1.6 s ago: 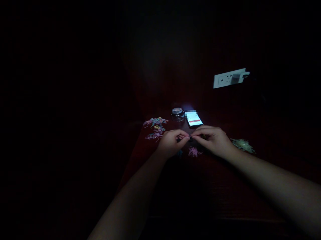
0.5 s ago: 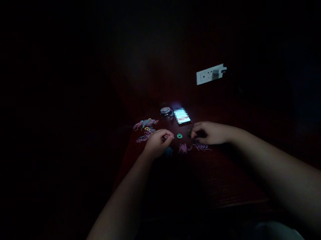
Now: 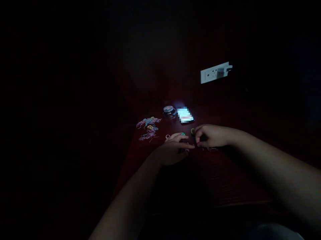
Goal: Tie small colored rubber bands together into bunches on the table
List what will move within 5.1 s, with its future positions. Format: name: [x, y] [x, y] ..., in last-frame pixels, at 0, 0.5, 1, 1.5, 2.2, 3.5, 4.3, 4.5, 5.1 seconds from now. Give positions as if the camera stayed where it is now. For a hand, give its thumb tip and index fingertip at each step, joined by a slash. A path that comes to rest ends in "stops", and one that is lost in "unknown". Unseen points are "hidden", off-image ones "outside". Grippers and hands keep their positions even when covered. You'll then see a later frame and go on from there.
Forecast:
small teal rubber band: hidden hidden hidden hidden hidden [145, 134] [179, 137] [182, 137] [183, 138]
left hand: [186, 154]/[194, 149] [151, 132]/[154, 130] [145, 141]/[143, 138] [145, 137]/[145, 135] [143, 135]/[144, 136] [145, 135]/[145, 133] [177, 139]/[178, 137] [180, 140]/[181, 139] [181, 140]/[181, 139]
right hand: [198, 145]/[198, 147] [196, 146]/[192, 147] [193, 133]/[191, 134] [191, 133]/[188, 132] [191, 133]/[189, 132] [190, 133]/[189, 135] [184, 139]/[182, 139] [185, 138]/[182, 138] [187, 138]/[186, 139]

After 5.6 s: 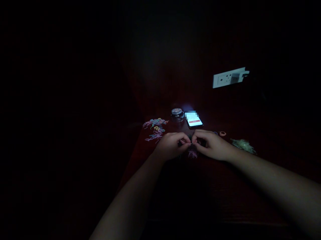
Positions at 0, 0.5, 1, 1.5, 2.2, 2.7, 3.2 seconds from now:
small teal rubber band: [192, 144] [192, 144] [192, 143] [192, 142] [192, 139] [190, 142] [217, 129]
left hand: [189, 145]/[189, 144] [189, 145]/[189, 144] [189, 144]/[189, 143] [188, 144]/[189, 142] [188, 142]/[189, 138] [187, 143]/[190, 137] [181, 141]/[184, 137]
right hand: [195, 144]/[195, 146] [195, 145]/[196, 146] [196, 142]/[196, 144] [195, 140]/[196, 143] [195, 138]/[197, 141] [194, 141]/[195, 144] [219, 130]/[219, 132]

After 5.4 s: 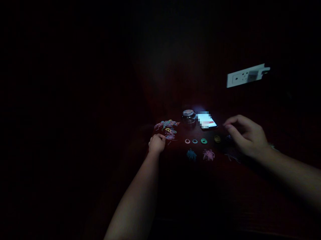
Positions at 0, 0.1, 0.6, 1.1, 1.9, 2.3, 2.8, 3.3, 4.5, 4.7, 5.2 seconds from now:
small blue-purple rubber band bunch: hidden hidden hidden [164, 136] [174, 130] [203, 136] [205, 135] [204, 138] [205, 142] stops
left hand: [164, 137]/[164, 139] [163, 136]/[163, 138] [162, 136]/[161, 135] [162, 136]/[164, 135] [172, 130]/[173, 128] [201, 136]/[204, 134] [202, 138]/[205, 135] [203, 140]/[203, 135] [202, 140]/[205, 146] [203, 139]/[205, 147] [207, 145]/[205, 147]
right hand: [227, 125]/[226, 128] [226, 126]/[225, 128] [224, 127]/[222, 129] [223, 127]/[221, 130] [216, 134]/[215, 132] [208, 140]/[204, 136] [210, 135]/[209, 137] [208, 141]/[205, 143] stops

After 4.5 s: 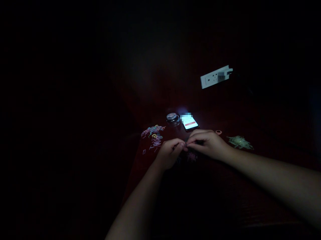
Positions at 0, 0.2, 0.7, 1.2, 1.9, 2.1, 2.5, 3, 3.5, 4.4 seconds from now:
left hand: [184, 144]/[188, 149] [184, 143]/[187, 150] [188, 148]/[187, 150] [185, 143]/[190, 151] [190, 147]/[189, 148] [188, 146]/[189, 148] [187, 145]/[188, 146] [188, 147]/[187, 146] [185, 144]/[189, 149] [182, 148]/[183, 150]

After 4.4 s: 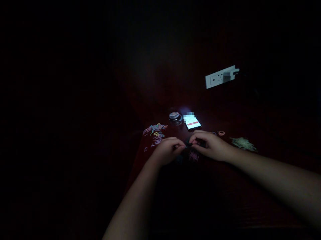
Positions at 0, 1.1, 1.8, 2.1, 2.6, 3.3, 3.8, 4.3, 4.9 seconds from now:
left hand: [184, 147]/[185, 148] [151, 148]/[150, 145] [147, 143]/[150, 140] [154, 146]/[153, 145] [154, 143]/[154, 144] [149, 143]/[153, 142] [149, 144]/[152, 141] [155, 146]/[156, 144] [155, 144]/[155, 144]

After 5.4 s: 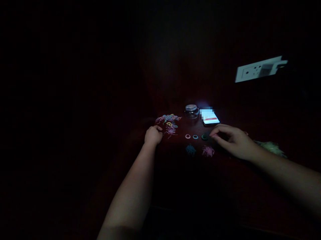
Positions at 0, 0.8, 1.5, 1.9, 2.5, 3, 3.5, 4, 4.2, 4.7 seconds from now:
left hand: [161, 133]/[162, 132] [165, 132]/[171, 131] [165, 133]/[170, 131] [164, 133]/[165, 132] [160, 130]/[162, 130] [160, 139]/[161, 133] [160, 134]/[162, 132] [167, 137]/[165, 134] [164, 136]/[164, 134] [163, 132]/[163, 132]

